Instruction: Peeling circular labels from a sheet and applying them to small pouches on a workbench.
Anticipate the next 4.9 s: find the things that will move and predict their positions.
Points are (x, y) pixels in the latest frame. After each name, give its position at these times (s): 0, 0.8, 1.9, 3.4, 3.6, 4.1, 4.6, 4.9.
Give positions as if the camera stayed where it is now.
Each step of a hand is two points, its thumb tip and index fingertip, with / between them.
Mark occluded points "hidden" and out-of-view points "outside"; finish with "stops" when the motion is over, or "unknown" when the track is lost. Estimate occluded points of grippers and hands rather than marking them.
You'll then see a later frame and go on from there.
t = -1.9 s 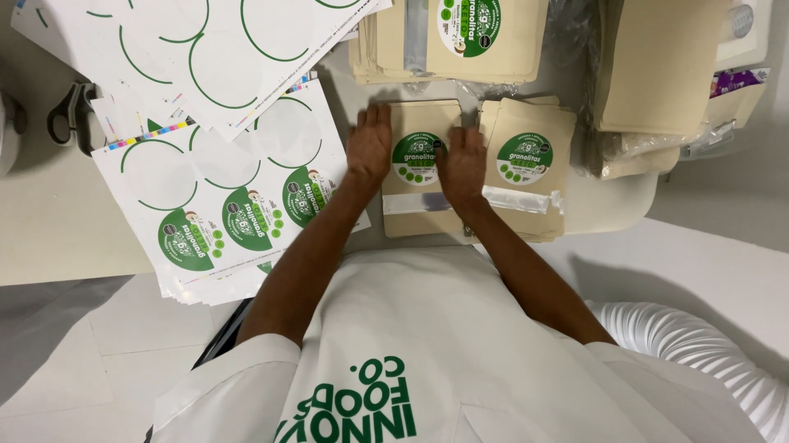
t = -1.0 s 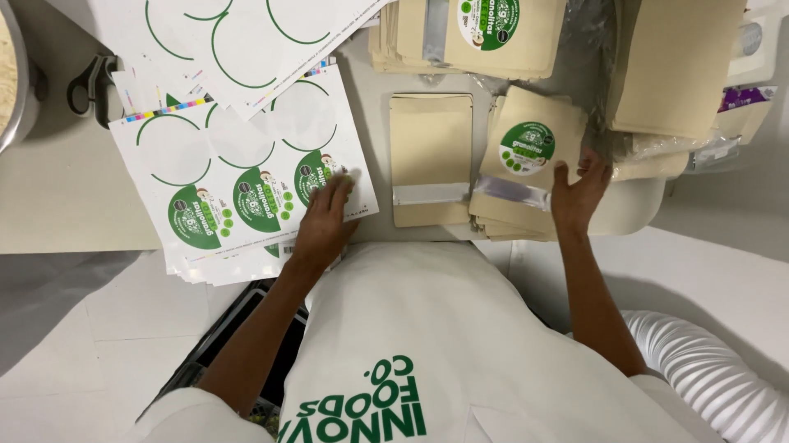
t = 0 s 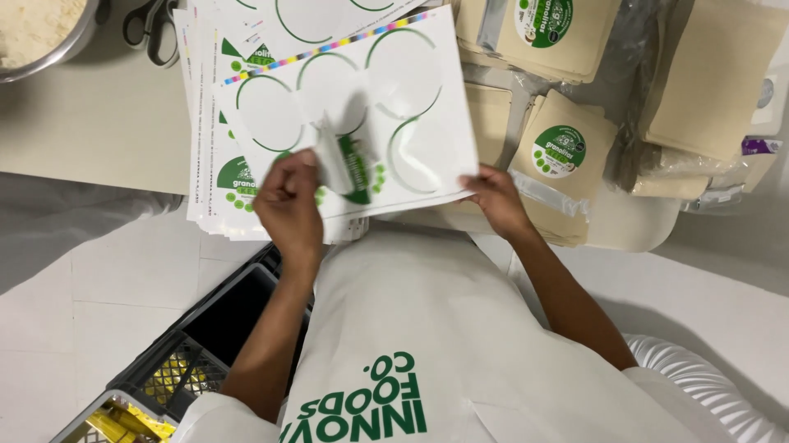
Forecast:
half-used label sheet: (351, 123) (393, 125) (413, 61) hidden hidden hidden hidden hidden
round green brand label: (345, 166) (498, 316) stops
round green brand label: (357, 169) (379, 162) (389, 273) stops
round green brand label: (292, 181) (308, 196) (308, 180) (470, 141) (472, 134) stops
left hand: (308, 161)/(311, 158) (359, 174)/(362, 166) (280, 170)/(293, 166) (448, 124)/(440, 133) (452, 122)/(444, 125) (436, 98)/(447, 74) (437, 102)/(446, 78) (446, 86)/(443, 70)
right hand: (460, 180)/(454, 168) (418, 187)/(412, 172) (391, 148)/(388, 125) (493, 133)/(494, 136) (493, 125)/(495, 127) (451, 154)/(447, 127) (474, 179)/(477, 145) (473, 181)/(487, 139)

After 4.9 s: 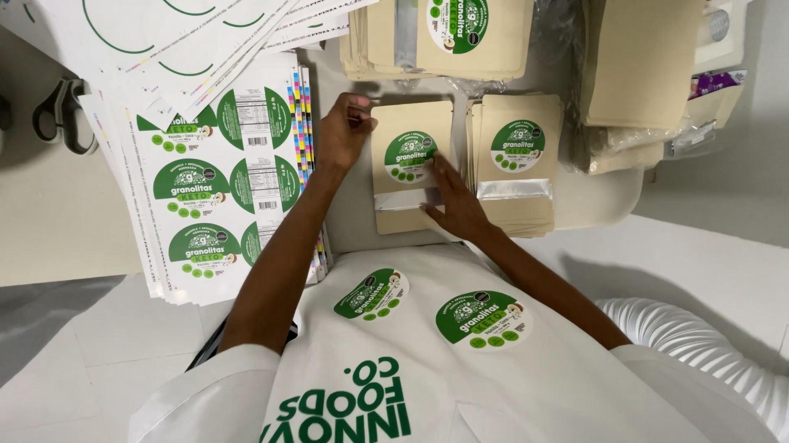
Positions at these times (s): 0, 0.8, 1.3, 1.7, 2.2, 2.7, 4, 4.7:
round green brand label: (482, 320) (482, 320) (482, 320) (482, 320) (482, 320) (482, 320) (413, 159) (419, 157)
round green brand label: (371, 295) (371, 295) (407, 175) (410, 151) (409, 148) (441, 153) (515, 158) (515, 158)
round green brand label: (411, 158) (502, 155) (502, 155) (502, 155) (502, 155) (502, 155) hidden hidden
kraft window pouch: (413, 167) (504, 165) (504, 165) (504, 165) (504, 165) (504, 165) hidden hidden
kraft window pouch: hidden (410, 162) (410, 162) (410, 162) (410, 162) (441, 161) (517, 167) (517, 167)
kraft window pouch: hidden hidden hidden hidden hidden (393, 207) (393, 207) (423, 165)
left hand: (372, 121)/(365, 105) (347, 232)/(347, 220) (384, 163)/(377, 178) (393, 142)/(385, 152) (372, 123)/(369, 96) (388, 158)/(359, 132) (392, 151)/(383, 155) (389, 145)/(367, 130)
right hand: (422, 204)/(427, 161) (405, 233)/(403, 230) (423, 160)/(423, 165) (435, 139)/(439, 144) (389, 184)/(379, 157) (481, 175)/(484, 171) (426, 153)/(435, 156) (447, 158)/(462, 149)

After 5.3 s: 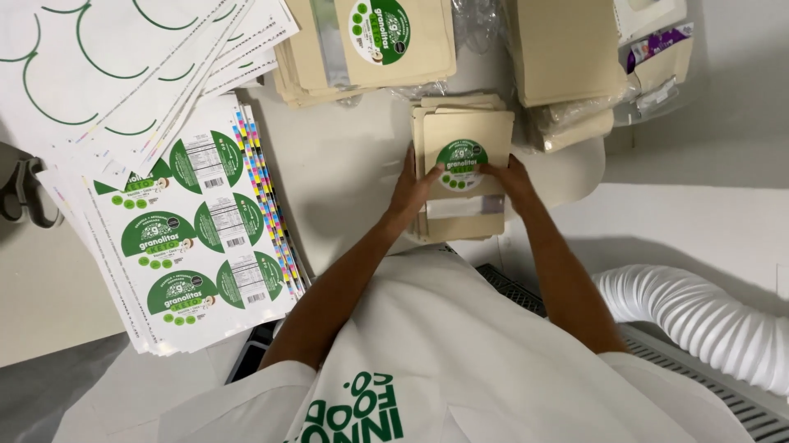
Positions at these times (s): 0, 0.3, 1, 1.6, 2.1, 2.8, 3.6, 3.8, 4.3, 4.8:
round green brand label: (462, 165) (439, 168) (417, 188) (446, 63) (406, 24) stops
kraft window pouch: (465, 175) (443, 181) (415, 186) (436, 77) (396, 33) stops
stack of labeled kraft pouches: (460, 169) (447, 178) (415, 173) (437, 80) (394, 39) stops
stack of plain kraft pouches: (566, 49) (566, 49) (566, 49) (566, 49) (566, 49) (571, 17) (370, 208) stops
full label sheet: (192, 229) (192, 229) (192, 229) (192, 229) (192, 229) (192, 229) (207, 236) (209, 234) (220, 240) (234, 238)
round green nutrition label: (249, 279) (249, 279) (249, 279) (249, 279) (249, 279) (249, 279) (260, 279) (260, 275) (279, 275) (287, 275)
round green nutrition label: (228, 223) (228, 223) (228, 223) (228, 223) (228, 223) (228, 223) (240, 228) (240, 227) (246, 232) (259, 233)
round green nutrition label: (206, 161) (206, 161) (206, 161) (206, 161) (206, 161) (206, 161) (217, 170) (215, 169) (214, 180) (231, 179)
plain kraft pouch: hidden hidden hidden hidden hidden (569, 17) (372, 208) stops
left hand: (447, 157)/(410, 143) (438, 186)/(402, 149) (388, 189)/(378, 120) (289, 207)/(248, 181) (379, 202)/(355, 176) (397, 224)/(376, 204) (312, 317)/(271, 288) (305, 323)/(284, 300) (291, 337)/(268, 317) (237, 331)/(242, 329)
right hand: (466, 161)/(488, 152) (454, 182)/(486, 164) (440, 198)/(438, 173) (465, 69)/(460, 72) (471, 86)/(472, 78) (597, 6)/(599, 7) (385, 212)/(392, 200) (390, 221)/(411, 192) (295, 311)/(292, 302) (285, 327)/(285, 312)

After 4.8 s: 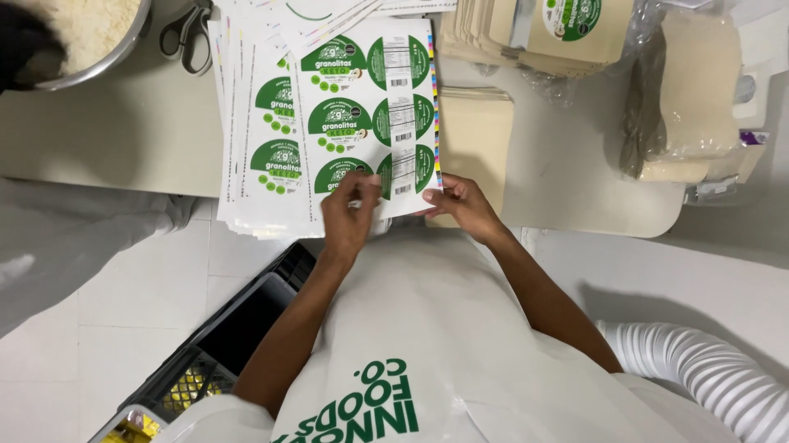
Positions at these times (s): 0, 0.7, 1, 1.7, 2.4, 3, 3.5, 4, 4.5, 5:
full label sheet: (370, 121) (385, 109) (387, 109) (386, 112) (387, 111) (389, 119) (396, 122) (396, 133) (415, 113) (418, 111)
round green nutrition label: (404, 171) (426, 153) (427, 156) (429, 162) (430, 163) (432, 164) (406, 142) (546, 266) stops
round green nutrition label: (402, 119) (412, 106) (414, 106) (412, 108) (414, 108) (415, 114) (421, 105) (421, 133) (403, 124) (405, 281)
round green nutrition label: (398, 63) (407, 47) (411, 48) (409, 48) (408, 49) (412, 58) (412, 59) (418, 72) (432, 40) (441, 46)
left hand: (375, 180)/(376, 183) (439, 176)/(432, 163) (428, 169)/(427, 164) (310, 267)/(306, 264) (341, 284)/(316, 275) (440, 187)/(442, 172) (372, 144)/(377, 143) (473, 194)/(467, 171) (384, 123)/(391, 134) (413, 169)/(412, 124)
right hand: (419, 193)/(414, 186) (441, 180)/(433, 170) (444, 184)/(436, 174) (445, 184)/(437, 176) (446, 187)/(439, 180) (444, 184)/(436, 173) (461, 185)/(454, 178) (446, 155)/(442, 141) (460, 152)/(452, 141) (452, 107)/(449, 86)

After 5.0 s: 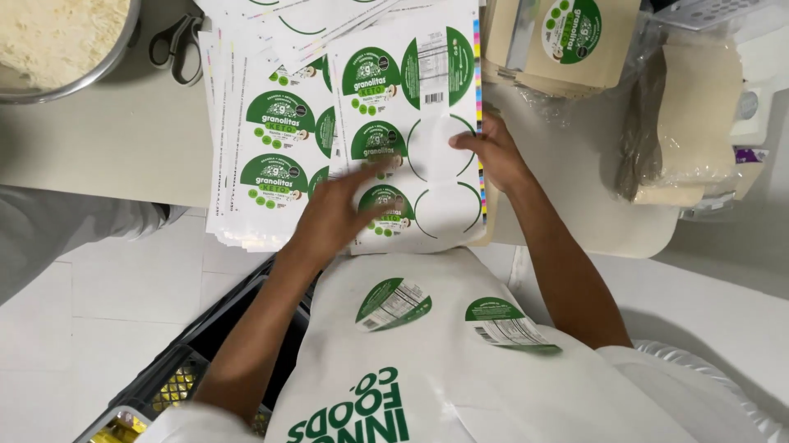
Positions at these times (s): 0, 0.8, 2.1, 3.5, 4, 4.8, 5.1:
full label sheet: (409, 138) (417, 128) (392, 33) stops
round green nutrition label: (393, 305) (393, 305) (393, 305) (393, 305) (393, 305) (461, 189) (463, 170)
round green nutrition label: (436, 68) (429, 47) (134, 11) (464, 168) (469, 171) (557, 170) (557, 170)
plain kraft pouch: (478, 178) (478, 178) (478, 178) (478, 178) (479, 185) (555, 182) (555, 182)
left hand: (398, 207)/(399, 160) (441, 107)/(436, 82) (96, 44)/(132, 65) (454, 150)/(445, 148) (457, 142)/(459, 128) (467, 161)/(458, 164) (457, 148)/(450, 148)
right hand: (442, 137)/(440, 117) (450, 107)/(437, 99) (470, 29)/(471, 27) (486, 156)/(494, 169) (483, 205)/(507, 174) (508, 167)/(495, 174) (494, 149)/(497, 164)

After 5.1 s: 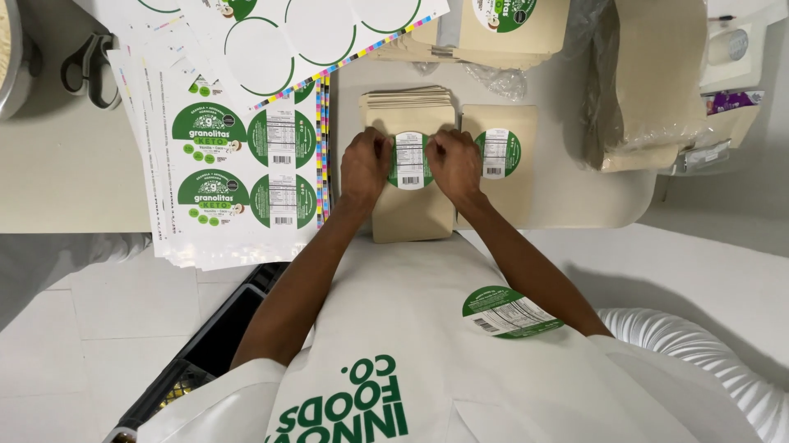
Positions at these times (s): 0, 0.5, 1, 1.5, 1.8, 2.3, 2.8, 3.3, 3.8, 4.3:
round green nutrition label: (512, 313) (512, 313) (512, 313) (446, 198) (414, 169) (408, 163) (438, 167) (509, 150) stops
round green nutrition label: (411, 161) (409, 156) (485, 158) (500, 158) (500, 158) (500, 158) (500, 158) hidden hidden hidden
plain kraft pouch: (412, 174) (412, 174) (483, 166) (502, 169) (502, 169) (502, 169) (502, 169) hidden hidden hidden
plain kraft pouch: hidden hidden (410, 174) (410, 174) (410, 174) (410, 174) (438, 174) (504, 165) stops
left hand: (389, 142)/(382, 143) (379, 130)/(376, 109) (480, 252)/(470, 244) (419, 177)/(421, 175) (392, 151)/(390, 157) (387, 140)/(380, 113) (380, 146)/(375, 132) (326, 239)/(287, 195) (317, 245)/(314, 254) (305, 244)/(304, 240)
right hand: (431, 137)/(436, 153) (391, 194)/(379, 169) (521, 183)/(525, 177) (500, 147)/(463, 171) (432, 145)/(438, 165) (398, 178)/(392, 152) (477, 177)/(478, 170) (433, 83)/(430, 84) (310, 60)/(309, 60) (333, 209)/(334, 211)

